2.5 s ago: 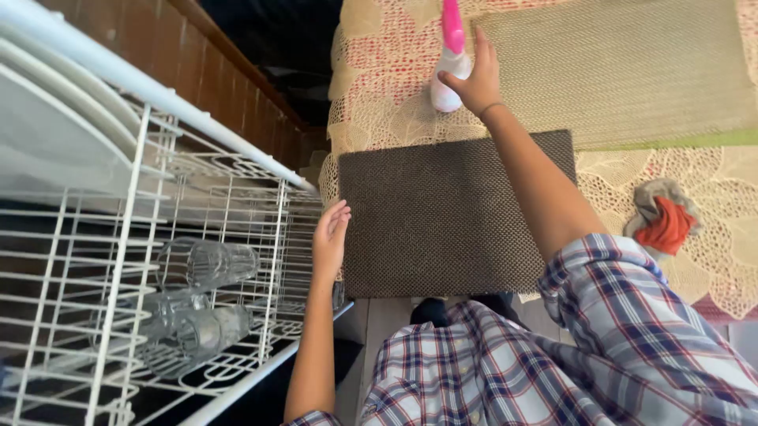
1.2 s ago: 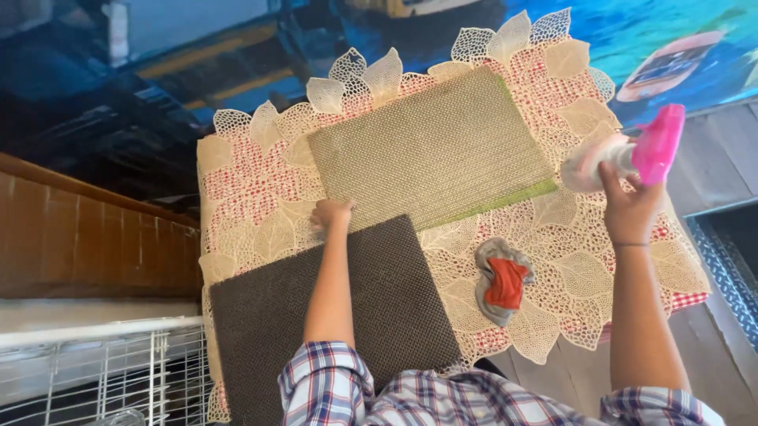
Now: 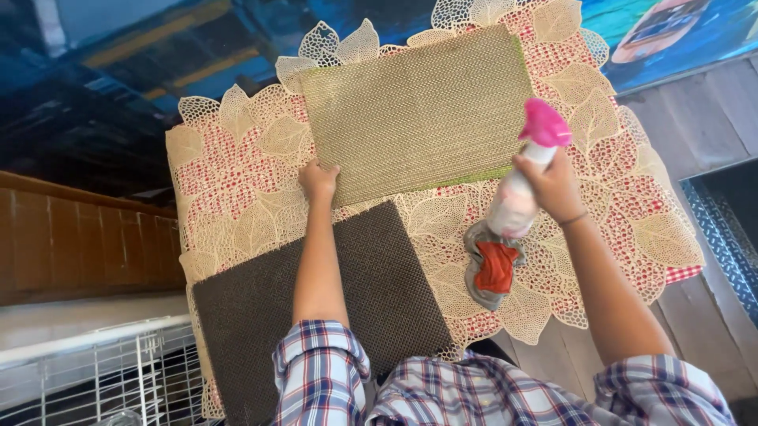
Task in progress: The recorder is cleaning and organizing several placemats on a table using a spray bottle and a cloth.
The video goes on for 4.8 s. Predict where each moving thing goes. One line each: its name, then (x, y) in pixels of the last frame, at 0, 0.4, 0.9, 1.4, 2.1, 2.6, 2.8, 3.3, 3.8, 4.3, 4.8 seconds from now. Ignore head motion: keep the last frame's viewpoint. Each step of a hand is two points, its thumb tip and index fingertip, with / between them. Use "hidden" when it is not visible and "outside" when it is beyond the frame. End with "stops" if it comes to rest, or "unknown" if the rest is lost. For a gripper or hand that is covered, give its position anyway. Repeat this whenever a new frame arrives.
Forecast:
white spray bottle with pink trigger: (523, 183) (437, 223) (418, 232) (472, 224) (461, 277) (468, 235) (401, 252) (269, 202) (267, 181) (251, 186) (251, 186)
beige woven placemat: (417, 116) (427, 122) (423, 126) (398, 160) (391, 164) (390, 169) (400, 159) stops
grey and orange cloth: (494, 265) (494, 265) (494, 265) (494, 265) (494, 265) (494, 265) (494, 265) (494, 265) (494, 265) (494, 265) (489, 243)
left hand: (339, 168)/(317, 161) (337, 169)/(322, 165) (333, 178)/(322, 163) (311, 211)/(301, 196) (300, 203)/(302, 197) (299, 211)/(305, 203) (302, 217)/(306, 210) (279, 258)/(285, 244) (264, 278)/(262, 264) (316, 221)/(320, 206) (385, 186)/(391, 176)
right hand: (519, 160)/(528, 150) (416, 201)/(416, 181) (392, 214)/(395, 193) (454, 194)/(464, 178) (444, 248)/(454, 233) (454, 200)/(470, 186) (382, 226)/(390, 201) (258, 188)/(259, 152) (253, 170)/(265, 122) (440, 197)/(444, 173) (479, 259)/(503, 226)

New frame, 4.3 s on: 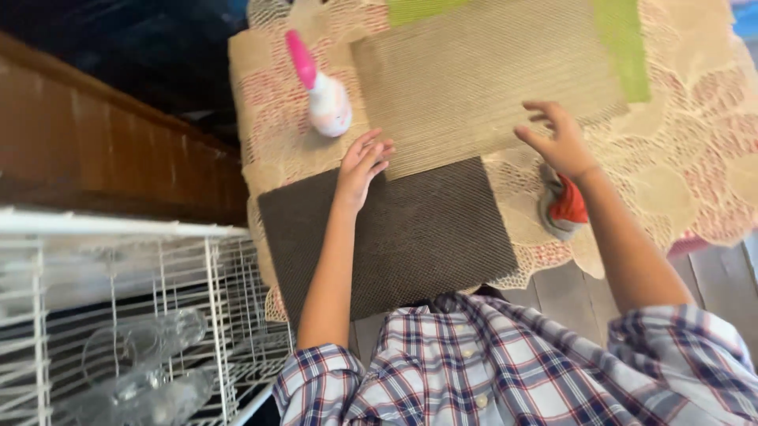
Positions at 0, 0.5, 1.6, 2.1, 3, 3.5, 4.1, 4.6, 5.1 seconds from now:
beige woven placemat: (486, 77) (486, 77) (475, 77) (479, 77) (489, 74) (488, 70) (489, 70) (493, 56) (492, 62)
grey and orange cloth: (566, 204) (588, 179) (446, 152) (471, 116) (456, 85) (592, 57) (405, 103) outside outside
left hand: (376, 146)/(379, 132) (458, 114)/(462, 104) (370, 159)/(356, 146) (390, 142)/(364, 125) (366, 124)/(372, 123) (384, 133)/(382, 122) (360, 127)/(382, 124) (381, 126)/(382, 117) (379, 133)/(376, 124)
right hand: (517, 132)/(524, 106) (544, 205)/(579, 171) (448, 165)/(438, 157) (470, 131)/(462, 121) (448, 114)/(438, 112) (595, 84)/(584, 79) (397, 148)/(385, 131) (536, 30)/(531, 6) (484, 41)/(475, 39)

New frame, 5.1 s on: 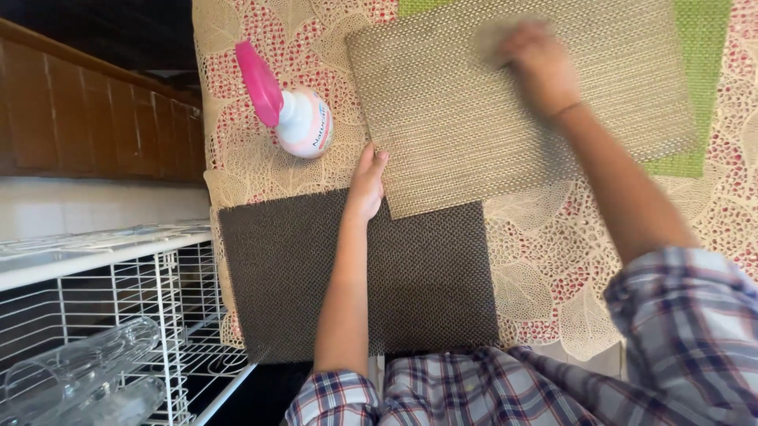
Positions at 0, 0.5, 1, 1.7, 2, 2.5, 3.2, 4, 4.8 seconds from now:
beige woven placemat: (521, 95) (527, 91) (527, 87) (514, 100) (531, 106) (502, 104) (523, 94) (518, 102) (520, 94)
grey and orange cloth: (512, 45) (388, 49) (598, 3) (556, 107) (555, 109) (623, 134) (557, 72) (610, 133) outside
left hand: (384, 152)/(382, 136) (386, 150)/(380, 138) (384, 146)/(382, 130) (384, 151)/(372, 139) (409, 150)/(399, 129) (409, 152)/(403, 135) (400, 148)/(394, 131) (406, 153)/(400, 136) (380, 124)/(361, 108)
right hand: (516, 63)/(506, 60) (394, 72)/(375, 59) outside (556, 127)/(547, 113) (547, 122)/(540, 105) (610, 140)/(607, 126) (551, 96)/(539, 84) (592, 154)/(588, 133) (639, 75)/(672, 58)

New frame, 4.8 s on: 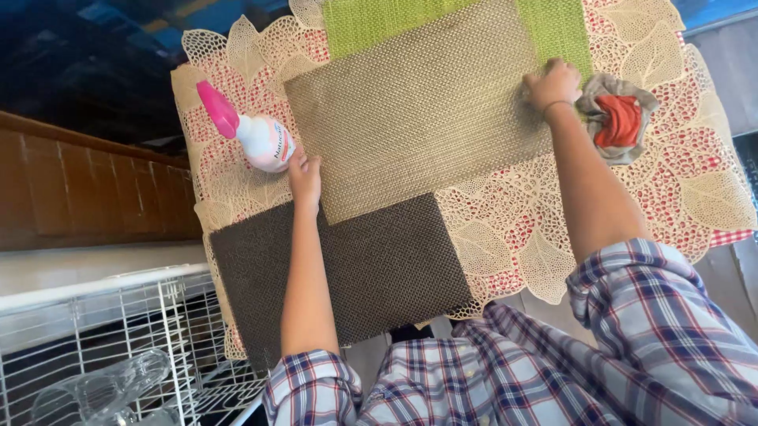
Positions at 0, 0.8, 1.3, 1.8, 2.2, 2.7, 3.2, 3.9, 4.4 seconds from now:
beige woven placemat: (420, 109) (440, 184) (373, 284) (349, 300) stops
green woven placemat: (551, 30) (551, 30) (551, 30) (551, 30) (551, 30) (551, 30) (450, 85) (453, 68) (469, 50)
left hand: (316, 157)/(299, 146) (307, 228)/(283, 199) (280, 327)/(256, 303) (290, 267)/(283, 243) (340, 210)/(339, 192) (338, 157)/(338, 147) (330, 143)/(327, 137) (326, 126)/(309, 110) (322, 108)/(313, 99)
right hand: (529, 75)/(552, 57) (598, 127)/(613, 117) (496, 223)/(502, 214) (490, 197)/(498, 183) (521, 181)/(523, 166) (564, 111)/(562, 106) (577, 75)/(589, 67) (575, 53)/(593, 47) (594, 6)/outside

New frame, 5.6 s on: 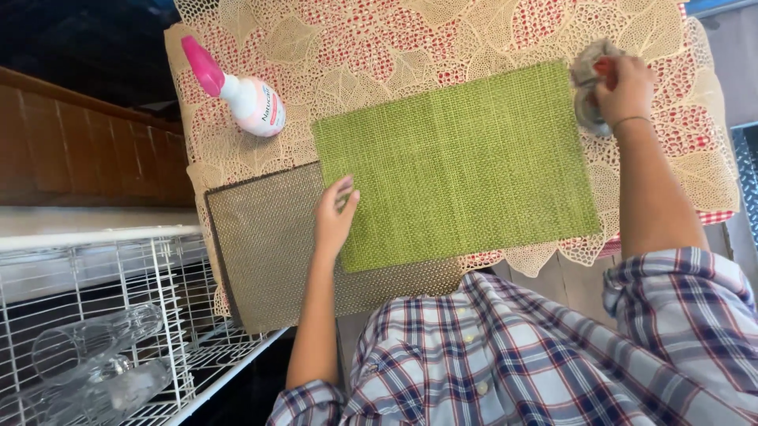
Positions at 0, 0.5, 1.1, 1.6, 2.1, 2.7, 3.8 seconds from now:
white spray bottle with pink trigger: (248, 101) (248, 101) (248, 101) (293, 87) (570, 258) (573, 284) (529, 284)
grey and orange cloth: (598, 83) (530, 115) (506, 116) (506, 116) (500, 136) (414, 147) (295, 240)
left hand: (359, 192)/(349, 176) (348, 161)/(340, 148) (298, 230)/(295, 221) (330, 215)/(330, 205) (492, 147)/(501, 116) (401, 142)/(385, 123) (329, 182)/(331, 170)
right hand: (592, 89)/(602, 65) (539, 108)/(540, 88) (267, 92)/(263, 29) (290, 64)/(295, 46) (558, 231)/(563, 188) (541, 239)/(544, 218) (501, 236)/(505, 208)

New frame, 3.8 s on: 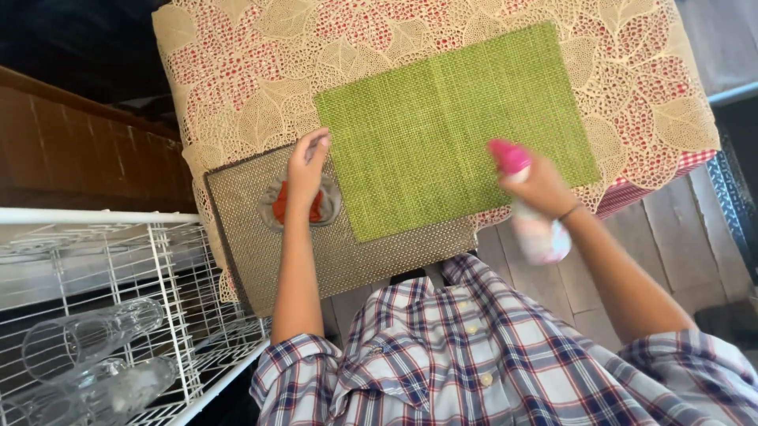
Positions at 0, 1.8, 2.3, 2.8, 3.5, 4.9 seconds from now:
white spray bottle with pink trigger: (533, 213) outside outside stops
green woven placemat: (456, 133) (456, 133) (456, 133) (456, 133) (403, 109) (488, 65)
grey and orange cloth: (302, 201) (302, 201) (302, 201) (346, 140) (419, 91) (373, 80)
left hand: (325, 140)/(326, 130) (268, 208)/(275, 198) (263, 206)/(269, 195) (309, 155)/(310, 145) (372, 134)/(370, 125) (377, 151)/(360, 123)
right hand: (500, 182)/(501, 156) outside (320, 83)/(328, 42) (386, 159)/(370, 142) (411, 132)/(407, 110) (376, 122)/(372, 107)

